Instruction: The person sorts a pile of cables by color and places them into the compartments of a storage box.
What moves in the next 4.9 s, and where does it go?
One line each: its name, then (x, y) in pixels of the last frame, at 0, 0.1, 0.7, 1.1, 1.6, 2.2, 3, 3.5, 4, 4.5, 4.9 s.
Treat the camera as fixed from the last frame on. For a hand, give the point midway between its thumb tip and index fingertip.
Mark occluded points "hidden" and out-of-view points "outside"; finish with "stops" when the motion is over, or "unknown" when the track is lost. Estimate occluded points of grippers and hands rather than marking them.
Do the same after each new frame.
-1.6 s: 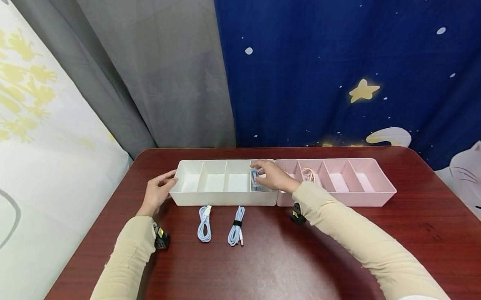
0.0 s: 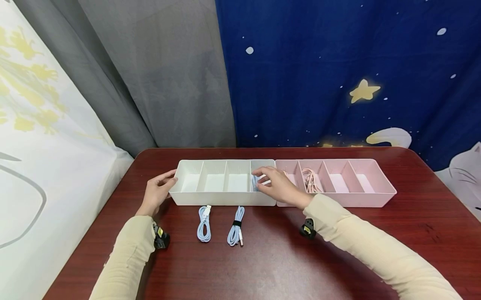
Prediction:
right hand: (250, 180) (250, 180) (251, 185) (250, 188) (247, 195) (242, 206) (239, 214) stops

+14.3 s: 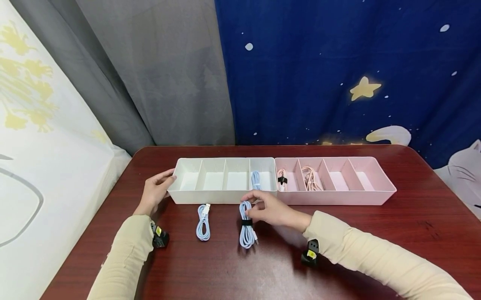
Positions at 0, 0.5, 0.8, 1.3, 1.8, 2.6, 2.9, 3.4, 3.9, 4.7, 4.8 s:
light blue cable with black strap: (247, 225) (248, 218) (245, 213) (242, 202) (244, 194) (237, 179) (236, 176) stops
right hand: (239, 209) (240, 202) (237, 197) (234, 185) (235, 178) (229, 163) (228, 160) (229, 156) (230, 154) (228, 158) (227, 158)

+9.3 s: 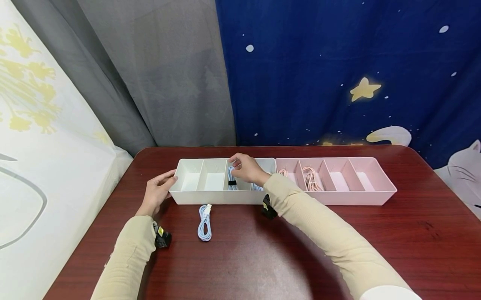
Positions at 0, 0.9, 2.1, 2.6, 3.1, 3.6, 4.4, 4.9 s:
right hand: (226, 168) (226, 171) (225, 181) (220, 189) (212, 201) (207, 207) (203, 211) (203, 216)

